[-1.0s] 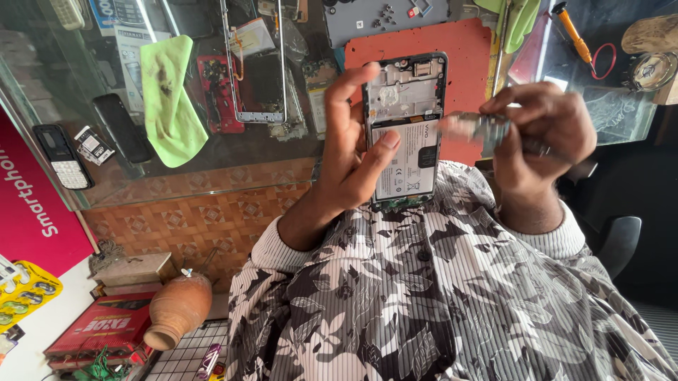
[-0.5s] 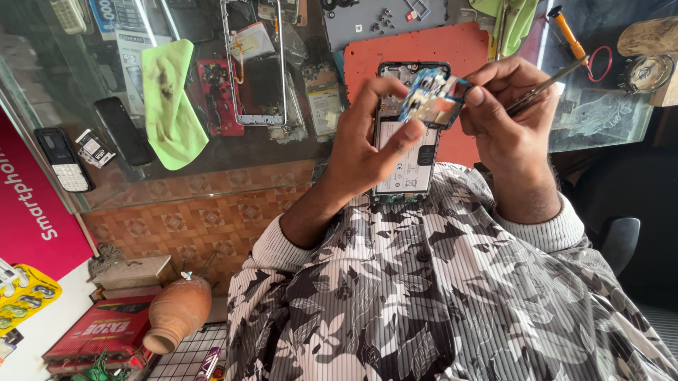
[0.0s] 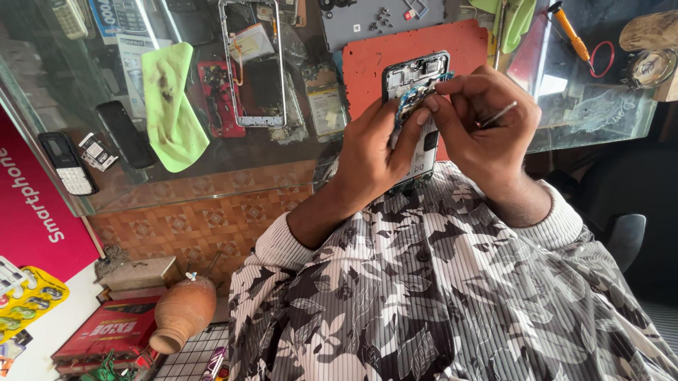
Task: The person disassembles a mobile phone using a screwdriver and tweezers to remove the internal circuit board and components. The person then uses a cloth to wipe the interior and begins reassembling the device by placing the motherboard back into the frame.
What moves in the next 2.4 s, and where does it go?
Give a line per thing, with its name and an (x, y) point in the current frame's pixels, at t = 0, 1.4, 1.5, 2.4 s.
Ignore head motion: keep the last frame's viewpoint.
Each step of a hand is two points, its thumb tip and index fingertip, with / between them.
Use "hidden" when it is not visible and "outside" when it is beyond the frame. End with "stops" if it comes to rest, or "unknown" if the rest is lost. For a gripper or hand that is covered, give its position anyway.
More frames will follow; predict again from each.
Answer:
opened smartphone frame with battery: (415, 127) (399, 116) (391, 120) (387, 133)
blue phone motherboard: (421, 95) (401, 83) (387, 86) (387, 96)
metal tweezers: (495, 116) (461, 122) (500, 72) (456, 141)
left hand: (422, 116)/(415, 102) (406, 98)/(405, 83) (394, 102)/(402, 88) (333, 137)/(387, 107)
right hand: (432, 97)/(441, 93) (437, 107)/(444, 101) (473, 61)/(485, 65) (397, 121)/(410, 110)

